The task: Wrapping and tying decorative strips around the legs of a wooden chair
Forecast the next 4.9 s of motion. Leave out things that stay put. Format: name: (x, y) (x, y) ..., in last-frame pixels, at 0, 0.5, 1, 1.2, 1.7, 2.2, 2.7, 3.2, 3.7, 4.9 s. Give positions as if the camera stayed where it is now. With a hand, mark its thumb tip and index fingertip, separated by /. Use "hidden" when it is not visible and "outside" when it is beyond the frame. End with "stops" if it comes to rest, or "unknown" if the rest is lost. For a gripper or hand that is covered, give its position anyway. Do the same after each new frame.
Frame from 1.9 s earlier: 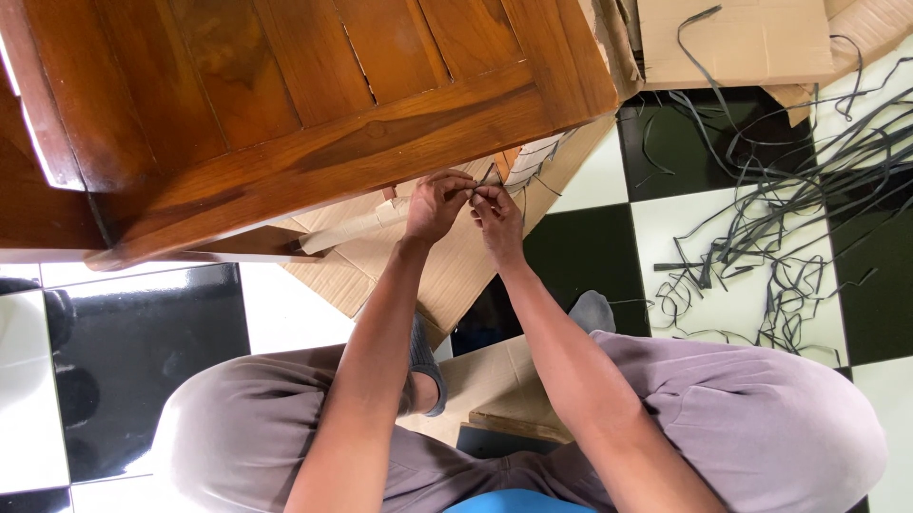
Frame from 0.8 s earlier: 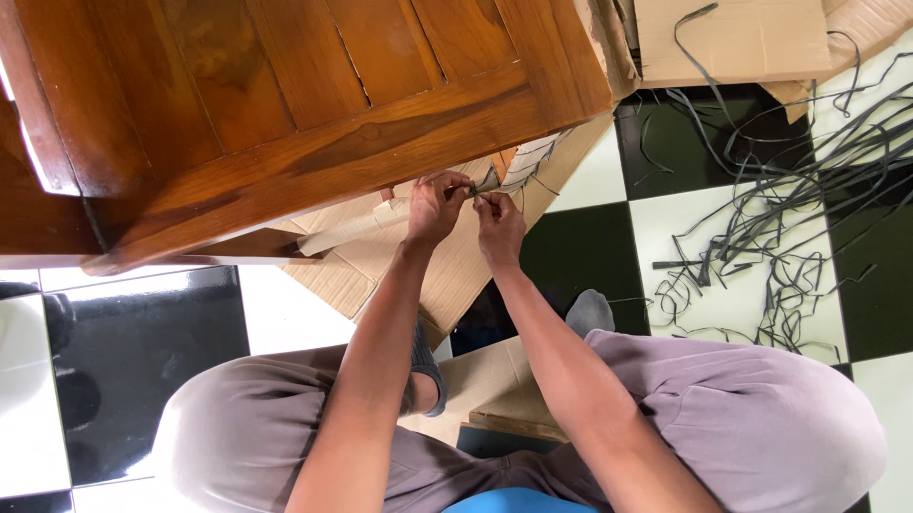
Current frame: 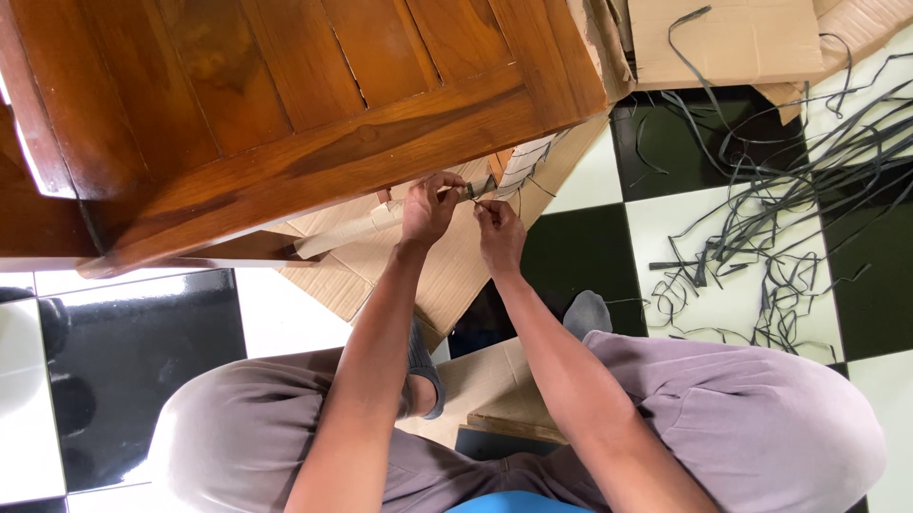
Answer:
right hand: (479, 209)/(477, 205) (476, 205)/(473, 200) (467, 201)/(465, 192) (462, 201)/(463, 194) (468, 195)/(466, 193) (468, 199)/(471, 196) (465, 202)/(464, 196) (464, 200)/(464, 195) (462, 201)/(465, 194) (473, 216)/(473, 217)

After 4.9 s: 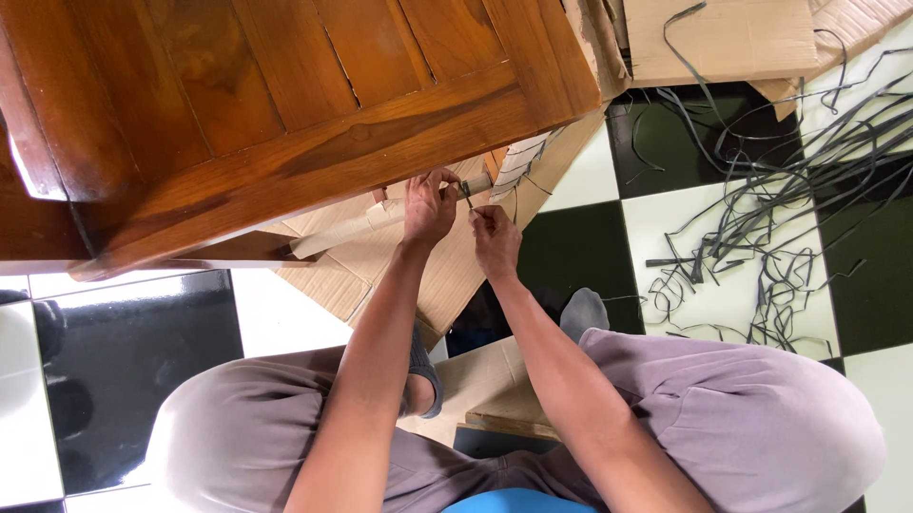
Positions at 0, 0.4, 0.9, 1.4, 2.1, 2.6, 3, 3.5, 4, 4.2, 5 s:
black tying strip: hidden hidden hidden hidden (663, 295) (649, 295) (603, 269) (556, 273) (493, 271) (485, 274) (473, 229)
left hand: (452, 190)/(455, 185) (451, 188)/(455, 183) (466, 194)/(450, 176) (523, 254)/(517, 230) (556, 298)/(557, 289) (564, 295)/(565, 289) (588, 270)/(584, 261) (533, 234)/(534, 237) (453, 219)/(458, 219) (458, 226)/(462, 227) (433, 199)/(433, 186)
right hand: (473, 215)/(473, 216) (476, 218)/(476, 221) (492, 238)/(491, 240) (553, 266)/(550, 267) (638, 306)/(639, 303) (641, 304)/(647, 283) (601, 294)/(593, 276) (570, 284)/(571, 284) (528, 291)/(529, 290) (505, 262)/(502, 248) (497, 251)/(497, 259)

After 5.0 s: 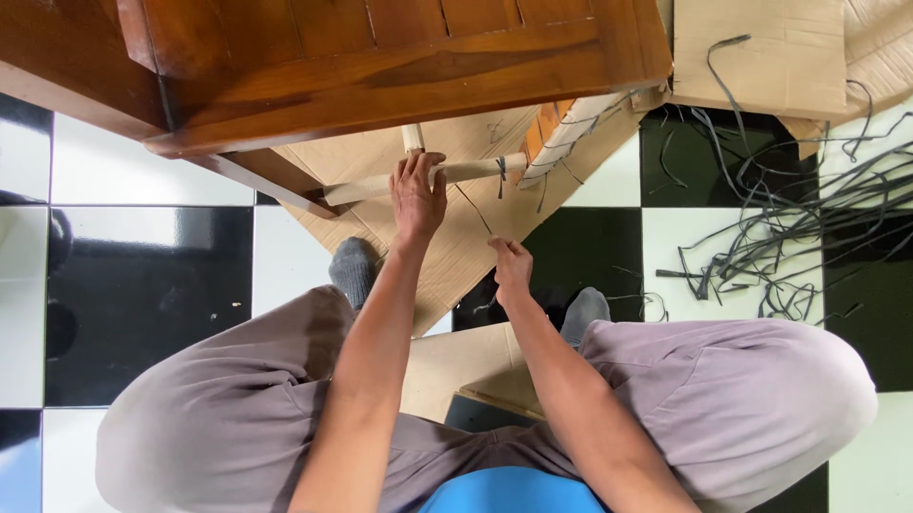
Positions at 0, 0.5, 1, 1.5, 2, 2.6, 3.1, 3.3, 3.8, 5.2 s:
black tying strip: (474, 211) (460, 191) (449, 198) (451, 183) (450, 161) (449, 158) (450, 176) (447, 177) (450, 179) (457, 165)
right hand: (493, 238)/(492, 246) (461, 189)/(460, 188) (451, 185)/(448, 180) (457, 195)/(449, 189) (450, 144)/(447, 154) (467, 123)/(460, 145) (453, 191)/(458, 170) (440, 187)/(445, 168) (449, 194)/(449, 214) (452, 168)/(472, 159)

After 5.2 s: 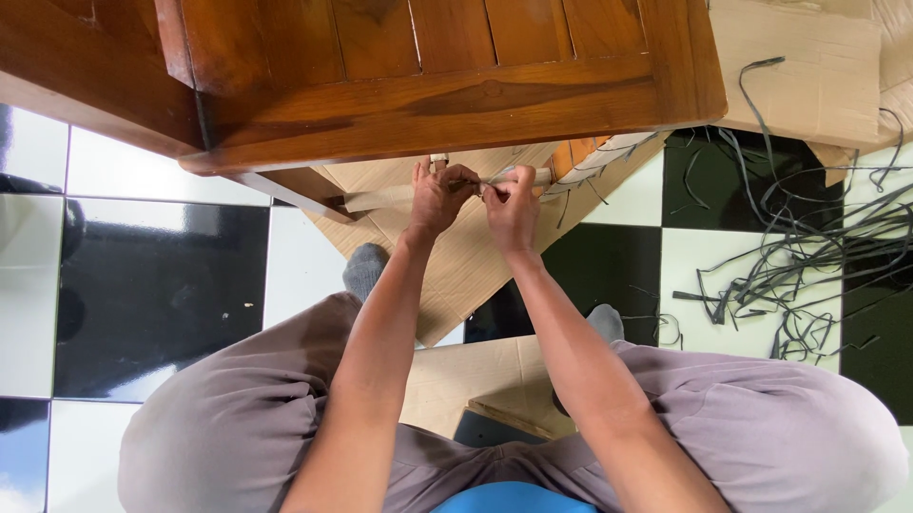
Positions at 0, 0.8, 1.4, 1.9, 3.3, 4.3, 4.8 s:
black tying strip: (484, 182) (476, 183) (476, 186) (476, 185) (465, 180) (473, 176) (473, 177)
right hand: (480, 187)/(501, 179) (479, 188)/(479, 190) (485, 182)/(489, 189) (481, 183)/(483, 188) (468, 192)/(465, 184) (478, 182)/(480, 181) (474, 187)/(471, 181)

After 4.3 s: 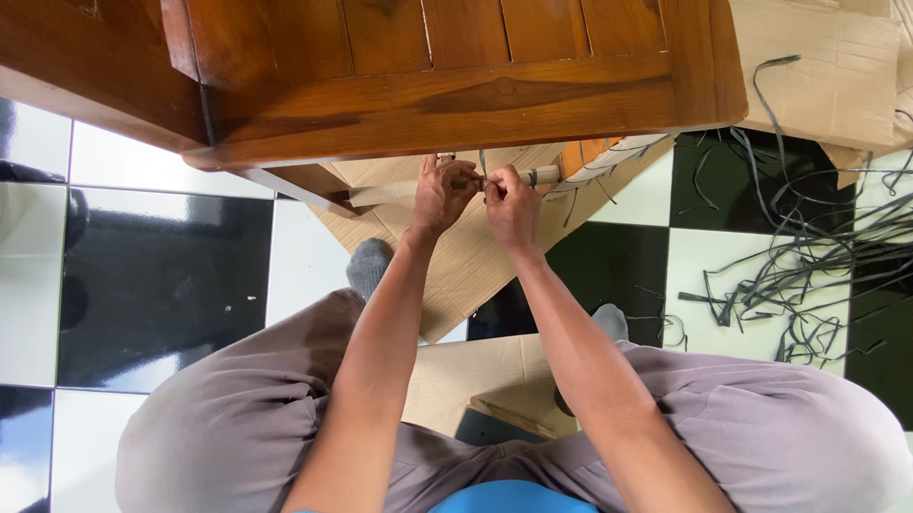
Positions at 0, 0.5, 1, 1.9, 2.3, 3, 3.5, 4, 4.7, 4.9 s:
black tying strip: (482, 175) (482, 177) (481, 182) (484, 187) (484, 188) (479, 185) (468, 189) stops
left hand: (475, 185)/(478, 182) (475, 184)/(478, 179) (476, 186)/(479, 181) (475, 178)/(477, 176) (473, 179)/(476, 177) (482, 197)/(476, 171) (505, 222)/(482, 175) (554, 291)/(559, 278) (577, 312)/(581, 305) (574, 312)/(578, 305)
right hand: (486, 182)/(489, 181) (483, 187)/(480, 181) (483, 187)/(481, 183) (489, 205)/(489, 206) (491, 213)/(487, 216) (483, 230)/(480, 232) (549, 257)/(546, 253) (611, 286)/(609, 282) (648, 337)/(653, 328) (660, 327)/(661, 319)

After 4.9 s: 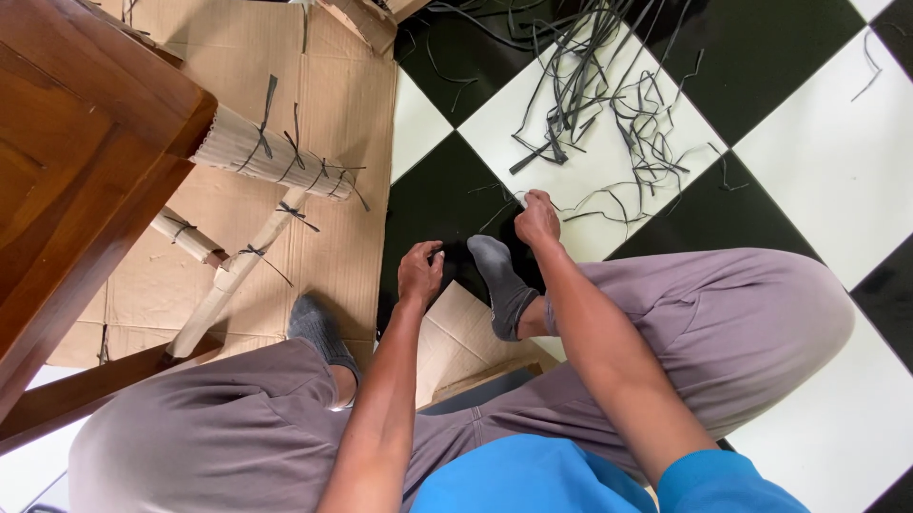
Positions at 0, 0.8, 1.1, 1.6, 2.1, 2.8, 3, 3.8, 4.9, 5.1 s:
black tying strip: (516, 197) (384, 245) (336, 280) (275, 321) (241, 341) (294, 328) (290, 334) (233, 332) (170, 321) (168, 316)
left hand: (439, 254)/(441, 245) (380, 237)/(383, 233) (325, 264)/(334, 267) (259, 309)/(269, 313) (236, 321)/(242, 324) (173, 310)/(171, 303) (218, 299)/(216, 294) (209, 292)/(227, 294) (211, 303)/(212, 303) (213, 299)/(212, 303)
right hand: (525, 199)/(526, 189) (401, 244)/(402, 242) (369, 275)/(374, 277) (319, 302)/(327, 304) (278, 315)/(289, 315) (313, 298)/(323, 300) (281, 303)/(293, 302) (232, 307)/(233, 301) (167, 287)/(179, 296) (168, 290)/(187, 301)

